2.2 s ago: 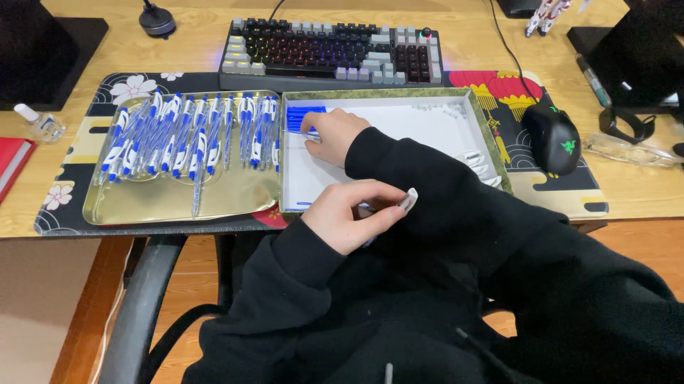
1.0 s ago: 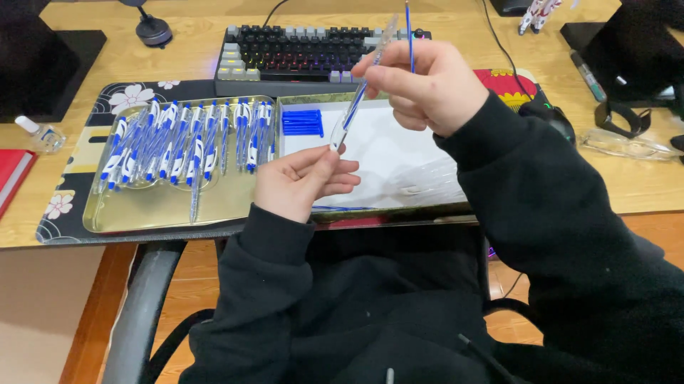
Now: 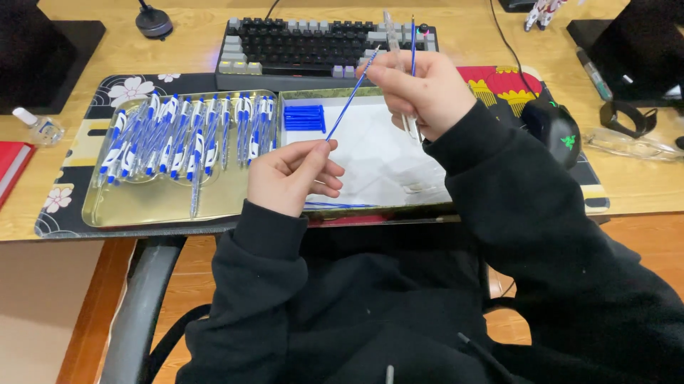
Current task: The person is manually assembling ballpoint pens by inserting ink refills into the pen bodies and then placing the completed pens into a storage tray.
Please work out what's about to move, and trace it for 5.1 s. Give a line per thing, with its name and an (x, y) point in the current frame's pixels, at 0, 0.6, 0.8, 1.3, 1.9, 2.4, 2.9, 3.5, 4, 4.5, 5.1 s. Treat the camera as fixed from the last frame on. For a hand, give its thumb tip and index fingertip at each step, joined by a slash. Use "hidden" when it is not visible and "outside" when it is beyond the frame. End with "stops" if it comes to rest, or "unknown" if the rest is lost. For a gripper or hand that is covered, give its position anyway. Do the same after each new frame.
blue ink refill: (414, 51) (445, 85) (440, 89) (441, 93) (439, 101) (453, 146) (462, 152) (425, 149) (434, 142) (439, 134) (436, 119)
clear pen barrel with white clip: (401, 77) (453, 82) (448, 84) (448, 88) (437, 95) (444, 166) (444, 169) (431, 169) hidden hidden hidden
blue ink refill: (352, 96) (347, 193) (352, 193) (351, 205) (347, 210) stops
clear pen with white clip: (197, 175) (197, 175) (197, 175) (197, 175) (197, 175) (197, 175) (197, 175) (197, 175) (200, 170) (202, 165) (178, 140)
left hand: (326, 146)/(339, 147) (312, 187)/(312, 181) (366, 200)/(356, 177) (357, 215)/(346, 210) (353, 215)/(343, 212) (347, 215)/(335, 209) (344, 215)/(331, 209) (336, 206)/(326, 197) (236, 150)/(223, 140) (218, 163)/(200, 150) (187, 147)/(171, 124)
right hand: (371, 69)/(362, 80) (446, 101)/(457, 106) (443, 104)/(455, 105) (443, 109)/(457, 105) (440, 106)/(439, 106) (441, 173)/(446, 166) (455, 173)/(457, 171) (424, 154)/(429, 157) (429, 149)/(436, 152) (433, 140)/(439, 142) (420, 117)/(422, 129)

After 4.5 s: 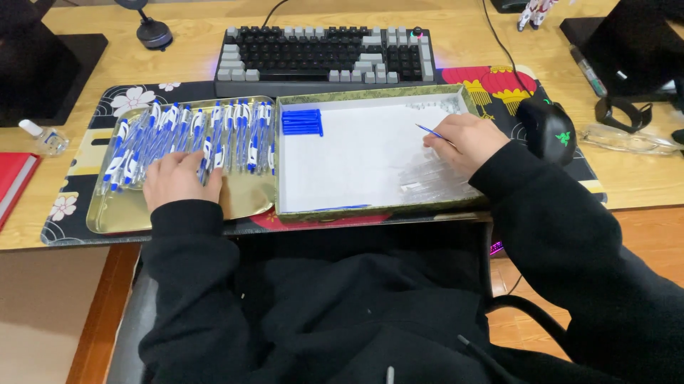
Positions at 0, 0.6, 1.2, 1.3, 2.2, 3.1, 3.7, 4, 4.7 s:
blue ink refill: (435, 133) (430, 118) (423, 148) (422, 157) (410, 157) (408, 113) (423, 112) (427, 80) (348, 130)
clear pen with white clip: (203, 171) (179, 145) (324, 142) (337, 146) (344, 158) (351, 167) (364, 171) (367, 188) (364, 204)
blue pen plunger: hidden hidden (306, 99) (311, 109) (306, 134) (347, 130) (374, 133) (374, 125) (343, 144)
left hand: (219, 168)/(201, 156) (188, 152)/(171, 130) (329, 148)/(315, 122) (341, 150)/(330, 130) (344, 157)/(325, 146) (363, 160)/(344, 145) (378, 176)/(364, 160) (375, 174)/(369, 161) (371, 190)/(373, 179)
right hand: (429, 139)/(435, 141) (414, 116)/(416, 129) (399, 143)/(376, 131) (403, 157)/(370, 140) (376, 149)/(350, 151) (391, 118)/(361, 139) (370, 141)/(369, 133) (377, 105)/(368, 109) (358, 145)/(359, 142)

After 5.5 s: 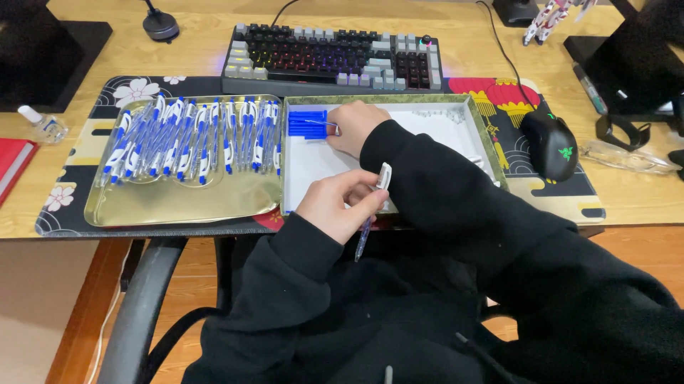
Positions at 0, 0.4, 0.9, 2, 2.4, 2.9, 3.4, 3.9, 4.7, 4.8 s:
blue ink refill: (318, 122) (310, 123) (313, 103) (304, 103) (355, 88) (421, 166) (506, 118) (475, 124) (593, 69) (521, 96)
clear pen with white clip: (372, 211) (372, 212) (370, 214) (371, 214) (371, 201) (360, 156) (433, 141) (435, 134) (536, 99) (492, 118)
blue pen plunger: (316, 138) (308, 139) (325, 135) (325, 138) (339, 132) stops
blue ink refill: hidden hidden hidden hidden hidden hidden hidden (423, 150) (407, 141) (408, 141)
left hand: (378, 191)/(376, 182) (380, 191)/(378, 183) (377, 190)/(375, 181) (379, 191)/(377, 183) (373, 181)/(372, 170) (338, 150)/(327, 131) (379, 176)/(379, 168) (396, 192)/(393, 186) (374, 180)/(374, 182) (373, 182)/(373, 177)
right hand: (333, 137)/(333, 137) (323, 138)/(325, 136) (323, 115)/(321, 107) (316, 114)/(314, 111) (346, 100)/(346, 102) (395, 185)/(383, 164) (463, 126)/(443, 120) (432, 126)/(426, 152) (548, 76)/(527, 81) (488, 104)/(473, 103)

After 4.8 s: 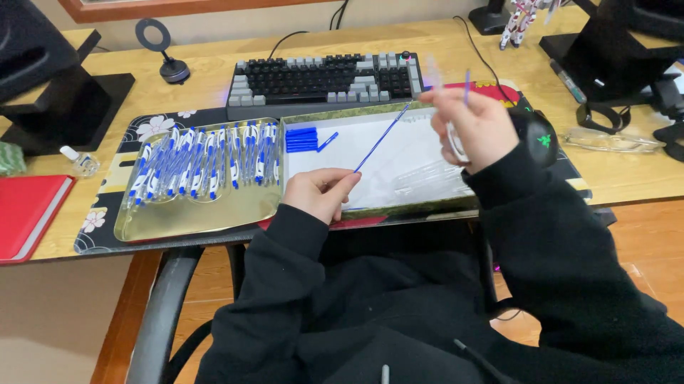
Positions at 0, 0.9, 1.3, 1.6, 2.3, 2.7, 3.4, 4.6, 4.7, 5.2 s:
blue ink refill: (467, 87) (452, 102) (439, 105) (435, 112) (441, 97) (438, 149) (438, 159) (434, 144) (436, 137) (451, 129)
clear pen with white clip: (446, 109) (450, 98) (438, 101) (435, 108) (437, 95) (440, 157) (436, 174) (429, 174) hidden hidden
blue ink refill: (381, 139) (358, 194) (363, 209) hidden hidden hidden hidden (335, 209) stops
left hand: (353, 178)/(354, 175) (355, 196)/(348, 184) (358, 217)/(356, 211) (354, 218)/(352, 214) (349, 218)/(343, 214) (350, 217)/(345, 215) (350, 218)/(343, 214) (245, 187)/(232, 178) (242, 186)/(232, 182) (234, 186)/(227, 188)
right hand: (440, 97)/(429, 99) (450, 117)/(457, 112) (442, 121)/(453, 116) (443, 125)/(451, 116) (432, 103)/(438, 99) (433, 163)/(431, 153) (435, 178)/(434, 173) (418, 152)/(418, 150) (420, 146)/(420, 146) (433, 134)/(430, 142)

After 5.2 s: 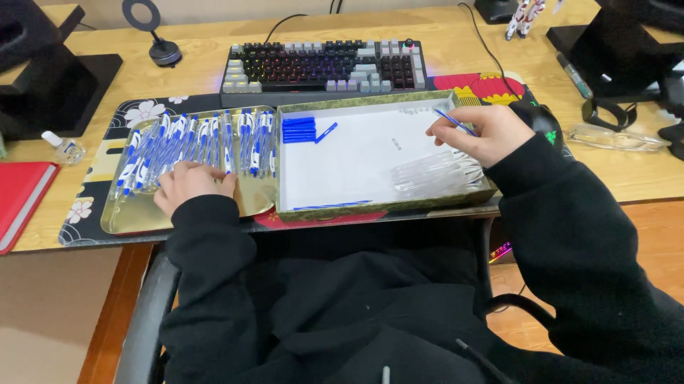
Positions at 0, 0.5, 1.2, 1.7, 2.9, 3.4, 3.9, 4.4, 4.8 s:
blue ink refill: (456, 123) (451, 127) (445, 105) (446, 114) (423, 137) (408, 154) stops
clear pen with white clip: (228, 145) (224, 145) (306, 97) (360, 133) (350, 164) (352, 164) (363, 166) (368, 173) (362, 170)
blue pen plunger: hidden hidden hidden hidden (320, 117) (318, 118) (333, 126) (343, 135) (337, 137)
left hand: (227, 176)/(220, 178) (221, 175)/(215, 177) (263, 135)/(259, 131) (306, 140)/(301, 133) (346, 153)/(349, 140) (345, 150)/(350, 140) (362, 159)/(359, 143) (368, 164)/(359, 142) (361, 160)/(356, 143)
right hand: (438, 127)/(433, 136) (432, 133)/(427, 141) (434, 114)/(415, 101) (424, 123)/(416, 120) (408, 131)/(386, 152) (385, 150)/(369, 142) (386, 147)/(369, 152) (394, 147)/(373, 158) (384, 150)/(363, 158)

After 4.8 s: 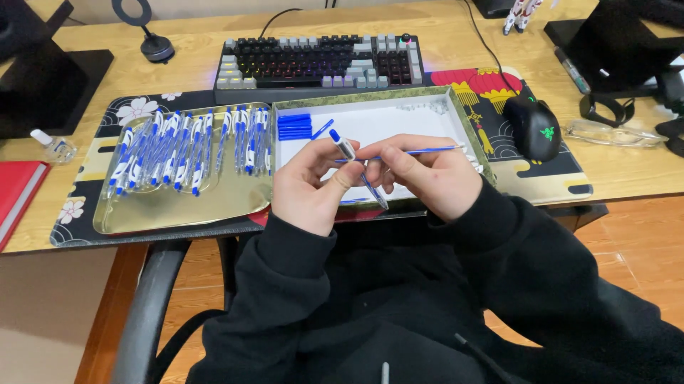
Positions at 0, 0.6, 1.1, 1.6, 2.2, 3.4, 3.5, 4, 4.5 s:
blue ink refill: (402, 153) (412, 143) (441, 94) (319, 81) (296, 100) (295, 94) (294, 89) (328, 85) (340, 40)
clear pen with white clip: (359, 170) (378, 188) (391, 219) (388, 218) (382, 220) (359, 210) (348, 196) (296, 122) (311, 65)
blue pen plunger: (333, 134) (375, 152) (397, 134) (311, 100) (293, 113) (287, 115) stops
left hand: (358, 158)/(352, 140) (386, 184)/(377, 166) (401, 211)/(400, 193) (395, 209)/(402, 198) (391, 209)/(395, 196) (359, 190)/(365, 155) (341, 170)/(344, 140) (255, 128)/(252, 120) (326, 144)/(335, 144)
right hand: (381, 148)/(360, 156) (371, 160)/(370, 147) (405, 118)/(393, 120) (332, 93)/(328, 99) (311, 112)/(311, 106) (302, 105)/(301, 101) (299, 99)/(297, 100) (312, 124)/(301, 110) (306, 66)/(309, 74)

